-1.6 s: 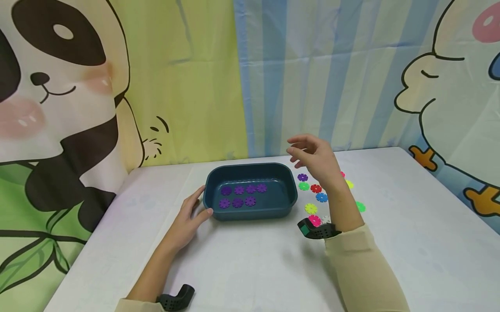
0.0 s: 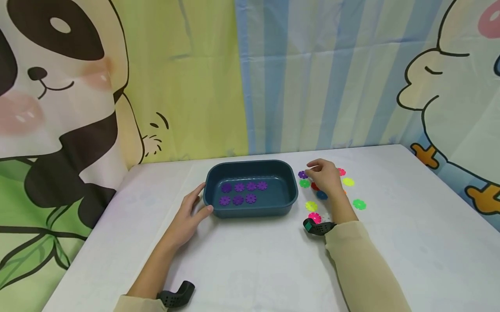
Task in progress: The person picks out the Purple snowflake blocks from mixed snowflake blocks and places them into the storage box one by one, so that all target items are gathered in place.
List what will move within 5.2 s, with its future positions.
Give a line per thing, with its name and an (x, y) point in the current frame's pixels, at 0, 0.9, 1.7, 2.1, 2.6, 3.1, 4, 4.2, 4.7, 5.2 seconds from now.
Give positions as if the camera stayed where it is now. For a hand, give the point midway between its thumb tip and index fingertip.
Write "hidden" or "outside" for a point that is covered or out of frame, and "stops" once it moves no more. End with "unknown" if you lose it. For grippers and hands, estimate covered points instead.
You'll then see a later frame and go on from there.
purple snowflake block: (303, 174) (302, 174) (302, 172) (302, 162) (300, 154) (297, 149) (286, 156) (284, 159) (276, 164) (268, 173)
right hand: (306, 168) (302, 174) (300, 171) (301, 161) (300, 153) (298, 147) (286, 155) (284, 157) (276, 163) (267, 172)

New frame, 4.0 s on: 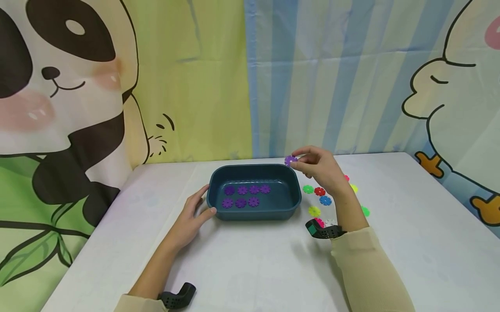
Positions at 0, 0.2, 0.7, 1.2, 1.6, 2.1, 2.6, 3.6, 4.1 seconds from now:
purple snowflake block: (291, 160) (288, 162) (281, 168) (272, 176) (266, 186) (265, 194) (266, 199) stops
right hand: (290, 159) (288, 161) (280, 167) (271, 175) (264, 185) (262, 195) (263, 199) (260, 188) (273, 179)

